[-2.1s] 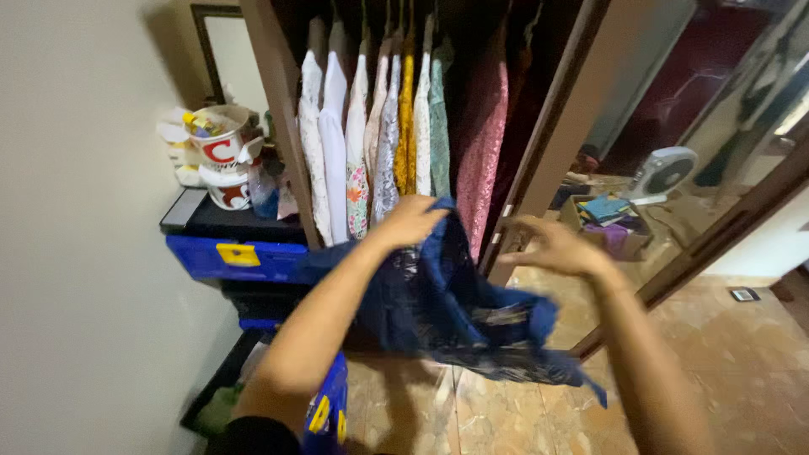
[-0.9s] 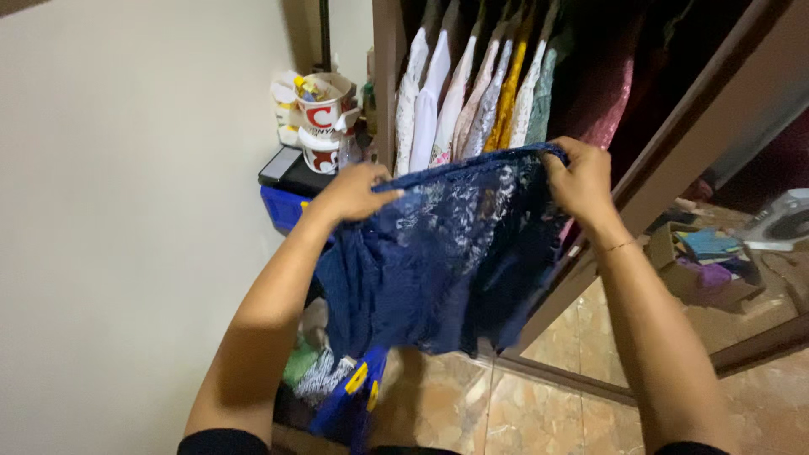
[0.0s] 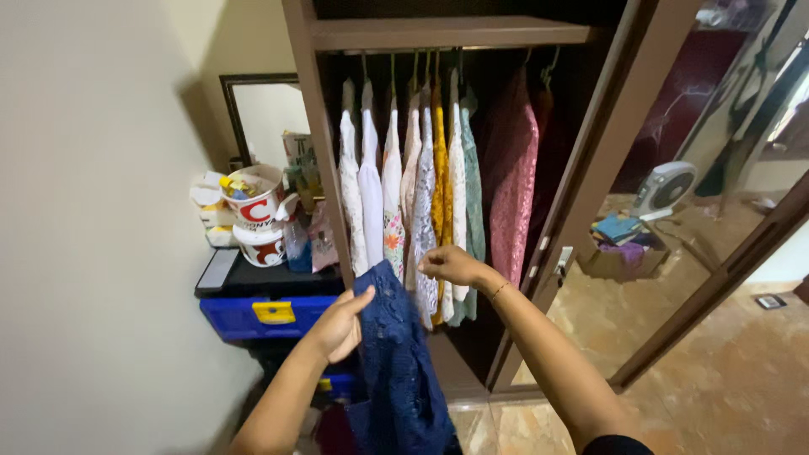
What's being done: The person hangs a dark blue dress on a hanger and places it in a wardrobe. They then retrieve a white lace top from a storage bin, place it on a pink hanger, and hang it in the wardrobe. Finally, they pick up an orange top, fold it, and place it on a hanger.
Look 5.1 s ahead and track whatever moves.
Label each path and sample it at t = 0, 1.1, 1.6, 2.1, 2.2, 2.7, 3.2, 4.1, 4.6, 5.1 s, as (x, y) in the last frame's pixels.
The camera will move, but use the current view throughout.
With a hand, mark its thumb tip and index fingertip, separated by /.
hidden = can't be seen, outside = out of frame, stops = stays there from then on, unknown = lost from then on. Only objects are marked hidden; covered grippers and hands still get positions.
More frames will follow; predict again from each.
dark blue lace dress: (398, 367) (398, 265) (394, 264) (391, 267) (392, 269) (409, 280) (405, 341) (319, 420) (292, 409) (341, 375)
pink lace top on orange hanger: (512, 183) (512, 183) (513, 173) (529, 172) (533, 180) (600, 270) (534, 366) (427, 434) (384, 441) (381, 372)
left hand: (374, 292)/(392, 285) (393, 245)/(378, 217) (387, 268)/(377, 224) (386, 268)/(378, 224) (387, 262)/(378, 220) (397, 250)/(406, 208) (430, 316)/(434, 253) (423, 335)/(412, 337) (376, 291)/(365, 289) (356, 248)/(342, 253)
right hand: (420, 269)/(424, 273) (482, 136)/(479, 128) (513, 110)/(521, 116) (539, 134)/(542, 130) (549, 150)/(548, 145) (691, 233)/(687, 218) (600, 307)/(586, 291) (435, 343)/(410, 310) (497, 295)/(500, 288) (515, 335)/(515, 311)

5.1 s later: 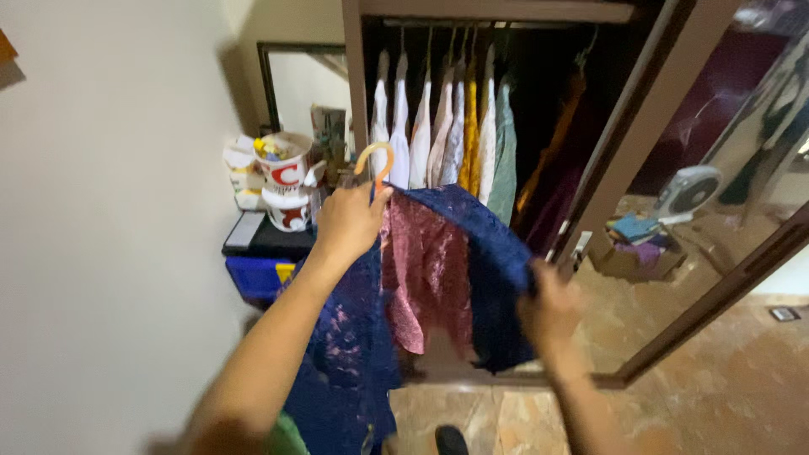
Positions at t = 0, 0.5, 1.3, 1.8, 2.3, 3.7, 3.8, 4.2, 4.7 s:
dark blue lace dress: (367, 310) (418, 279) (465, 334) (499, 358) (497, 346) (530, 320) (526, 305) (564, 278) (594, 209)
pink lace top on orange hanger: (423, 272) (422, 258) (453, 296) (489, 332) (501, 320) (498, 303) (494, 300) (531, 269) (571, 183)
left hand: (390, 193)/(376, 198) (414, 176)/(401, 181) (458, 236)/(451, 234) (492, 275)/(479, 272) (477, 278)/(471, 268) (513, 259)/(501, 247) (513, 254)/(496, 242) (524, 223)/(513, 198) (465, 288)/(457, 282)
right hand: (528, 291)/(531, 268) (480, 402)/(475, 367) (580, 293)/(571, 269) (504, 234)/(501, 249) (520, 232)/(521, 239) (549, 280)/(546, 277) (555, 282)/(548, 283) (577, 258)/(562, 245) (620, 138)/(614, 131)

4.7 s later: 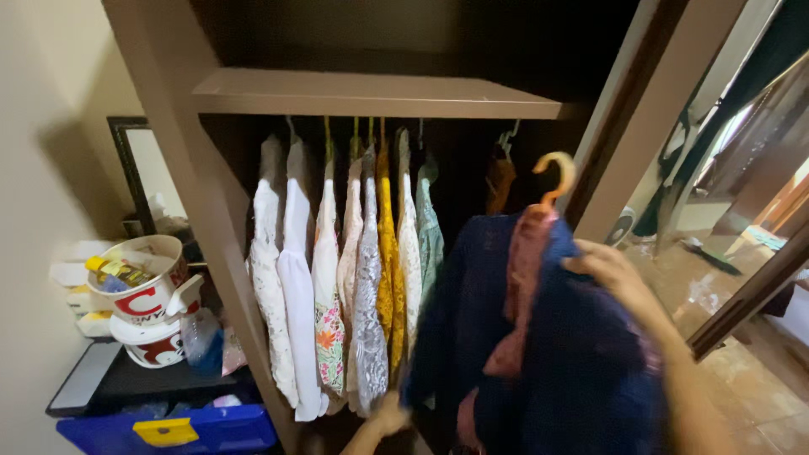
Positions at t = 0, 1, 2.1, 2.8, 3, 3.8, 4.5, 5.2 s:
dark blue lace dress: (556, 348) (470, 273) (480, 271) (457, 275) (468, 269) (582, 444) (401, 436) outside
pink lace top on orange hanger: (521, 297) hidden hidden hidden hidden (524, 406) (418, 410) (440, 453)
left hand: (411, 407)/(401, 398) (354, 402)/(354, 407) (419, 403)/(420, 404) (385, 400)/(386, 400) (382, 380)/(382, 378) (545, 274)/(508, 260) (401, 306)/(387, 278) (440, 351)/(420, 321)
right hand: (575, 259)/(564, 245) (474, 145)/(477, 140) (499, 182)/(506, 171) (468, 166)/(472, 165) (479, 157)/(482, 158) (628, 316)/(614, 300) (605, 346)/(612, 345) (536, 380)/(557, 364)

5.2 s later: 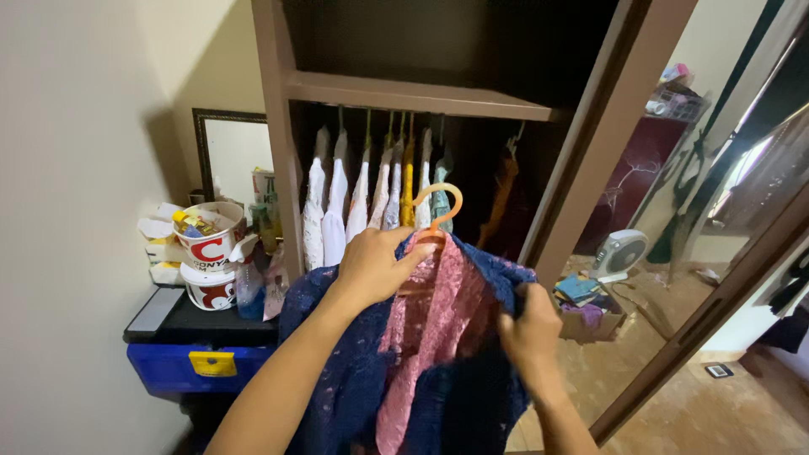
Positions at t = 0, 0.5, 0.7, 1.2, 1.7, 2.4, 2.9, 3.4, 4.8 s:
dark blue lace dress: (404, 360) (397, 370) (429, 363) (435, 357) (470, 384) (517, 317) (489, 263) (477, 263) hidden
pink lace top on orange hanger: (427, 322) (442, 339) (433, 319) (409, 305) (437, 345) (500, 263) (494, 162) (485, 157) hidden
left hand: (431, 248)/(420, 237) (454, 257)/(434, 256) (439, 256)/(429, 253) (408, 236)/(411, 228) (443, 294)/(430, 278) (421, 374)/(419, 372) (421, 342)/(420, 341) (407, 332)/(408, 334) outside
right hand: (506, 303)/(521, 287) (476, 250)/(487, 260) (493, 243)/(484, 224) (541, 314)/(518, 288) (473, 326)/(464, 314) (524, 230)/(535, 225) (498, 145)/(511, 152) (487, 150)/(496, 158) outside

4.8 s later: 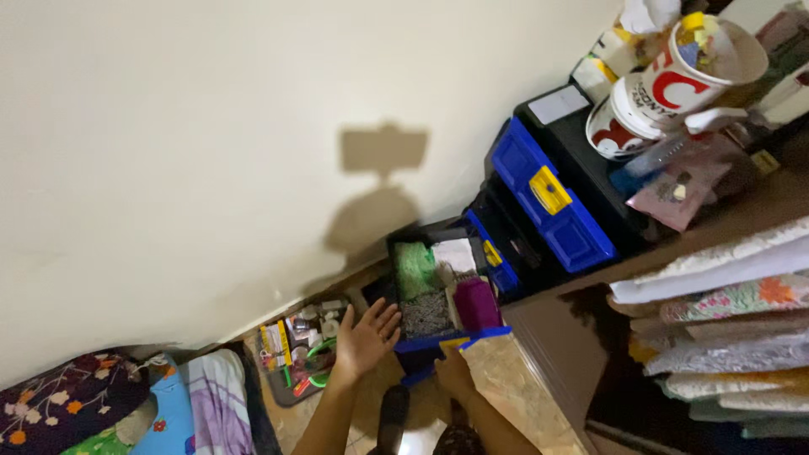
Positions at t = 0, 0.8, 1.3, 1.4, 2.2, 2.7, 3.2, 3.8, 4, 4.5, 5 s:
pink plastic hanger: hidden hidden outside outside outside outside (280, 403) (456, 321) (513, 311) (509, 314) (468, 282)
left hand: (351, 307)/(384, 302) (262, 378)/(288, 355) outside outside outside outside (163, 438)/(178, 409) (370, 305)/(379, 298) (409, 296)/(417, 294) (423, 276)/(431, 276) (421, 257)/(422, 262)
right hand: (433, 354)/(440, 339) (296, 340)/(293, 342) outside outside outside outside (337, 380)/(335, 386) (468, 306)/(457, 311) (513, 305)/(506, 305) (504, 303)/(504, 302) (462, 282)/(466, 278)

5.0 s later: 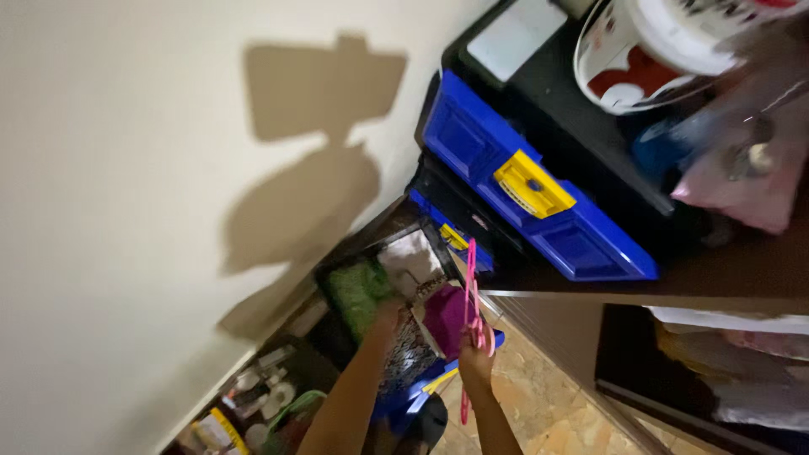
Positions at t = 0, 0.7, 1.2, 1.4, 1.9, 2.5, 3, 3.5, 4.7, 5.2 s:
pink plastic hanger: (473, 326) (468, 338) (507, 366) (498, 393) outside outside hidden hidden hidden hidden
white lace top: (411, 259) (402, 259) (408, 266) (400, 289) (571, 429) hidden hidden hidden hidden hidden
left hand: (401, 295)/(404, 300) (400, 272)/(390, 267) (397, 261)/(381, 244) (396, 267)/(381, 241) (552, 368)/(571, 321) outside outside outside outside unknown
right hand: (466, 328)/(470, 320) (464, 347)/(464, 345) (505, 378)/(499, 378) (524, 417)/(511, 420) outside outside unknown

